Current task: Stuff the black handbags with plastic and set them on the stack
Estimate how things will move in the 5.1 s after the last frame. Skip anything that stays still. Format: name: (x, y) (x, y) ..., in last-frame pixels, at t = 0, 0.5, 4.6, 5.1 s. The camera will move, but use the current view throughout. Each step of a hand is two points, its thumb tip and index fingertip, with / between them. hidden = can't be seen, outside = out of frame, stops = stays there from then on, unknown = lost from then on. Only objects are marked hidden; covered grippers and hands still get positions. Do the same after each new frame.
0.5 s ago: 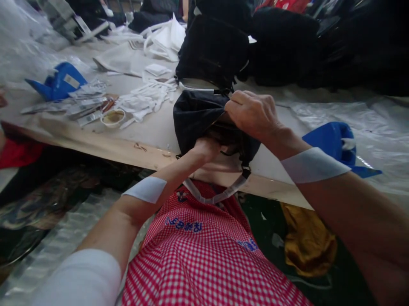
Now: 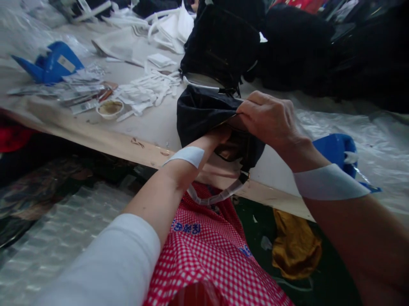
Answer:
black handbag with white-wrapped strap: (216, 124) (218, 125) (266, 139) (235, 129)
clear plastic air-cushion sheet: hidden hidden (160, 155) (195, 185)

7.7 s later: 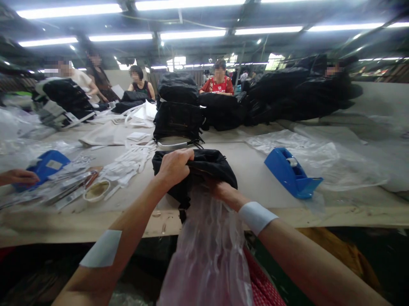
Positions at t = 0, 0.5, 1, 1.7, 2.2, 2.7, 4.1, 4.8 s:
black handbag with white-wrapped strap: (198, 172) (203, 169) (214, 178) (212, 174) (213, 172) (208, 170) (202, 163) (205, 177)
clear plastic air-cushion sheet: (210, 251) (207, 232) (205, 216) (200, 199) hidden hidden hidden hidden
left hand: (184, 165)/(192, 162) (171, 196)/(176, 169) (173, 191)/(182, 174) (177, 191)/(180, 169) (175, 180)/(184, 163) (178, 175)/(185, 167) (178, 163)/(186, 162) (167, 202)/(167, 200)

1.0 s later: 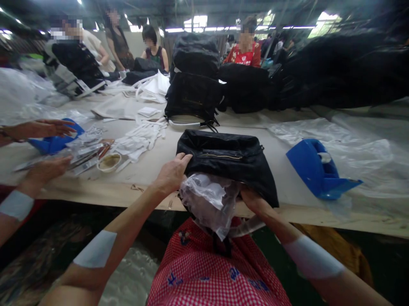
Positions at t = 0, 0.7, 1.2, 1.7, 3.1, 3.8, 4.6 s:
black handbag with white-wrapped strap: (227, 164) (226, 160) (228, 158) (222, 155) (218, 146) (216, 161) (218, 162)
clear plastic air-cushion sheet: (211, 200) (209, 183) hidden hidden hidden hidden hidden
left hand: (182, 172)/(192, 156) (186, 172)/(191, 150) (185, 162)/(197, 144) (188, 157)/(197, 149) (190, 144)/(199, 143) (175, 182)/(175, 181) (204, 209)/(199, 206)
right hand: (237, 183)/(228, 173) (225, 164)/(215, 159) (204, 163)/(195, 158) (212, 166)/(202, 160) unknown

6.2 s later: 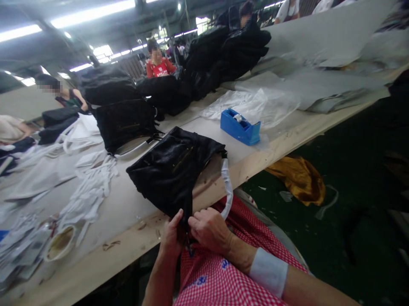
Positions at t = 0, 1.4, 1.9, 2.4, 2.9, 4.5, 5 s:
black handbag with white-wrapped strap: (174, 172) (174, 173) (189, 169) (175, 179) (170, 180) (185, 180) (132, 104)
left hand: (185, 209)/(183, 214) (186, 203)/(192, 201) unknown
right hand: (192, 224)/(194, 226) (199, 190)/(199, 194) (216, 153)/(216, 156) (211, 149)/(210, 152) (221, 147)/(221, 151) (248, 109)/(263, 102) (145, 32)/(152, 40)

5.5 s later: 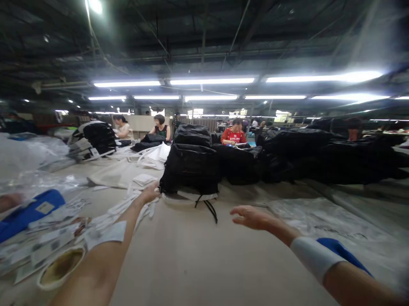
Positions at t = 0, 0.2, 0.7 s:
left hand: (157, 192)/(160, 181) (176, 216)/(178, 201) (194, 246)/(195, 231)
right hand: (235, 221)/(230, 217) (284, 278)/(269, 266) (313, 240)/(305, 240)

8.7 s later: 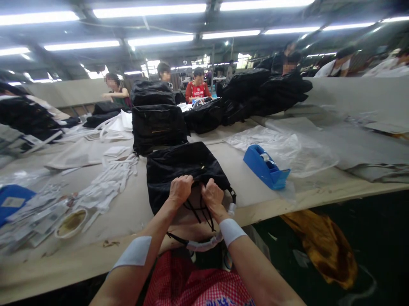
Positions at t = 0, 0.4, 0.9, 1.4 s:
left hand: (192, 182)/(191, 183) (190, 183)/(189, 185) (177, 188)/(183, 181) (162, 179)/(168, 171)
right hand: (203, 184)/(209, 185) (213, 185)/(214, 188) (217, 194)/(216, 195) (200, 195)/(200, 198)

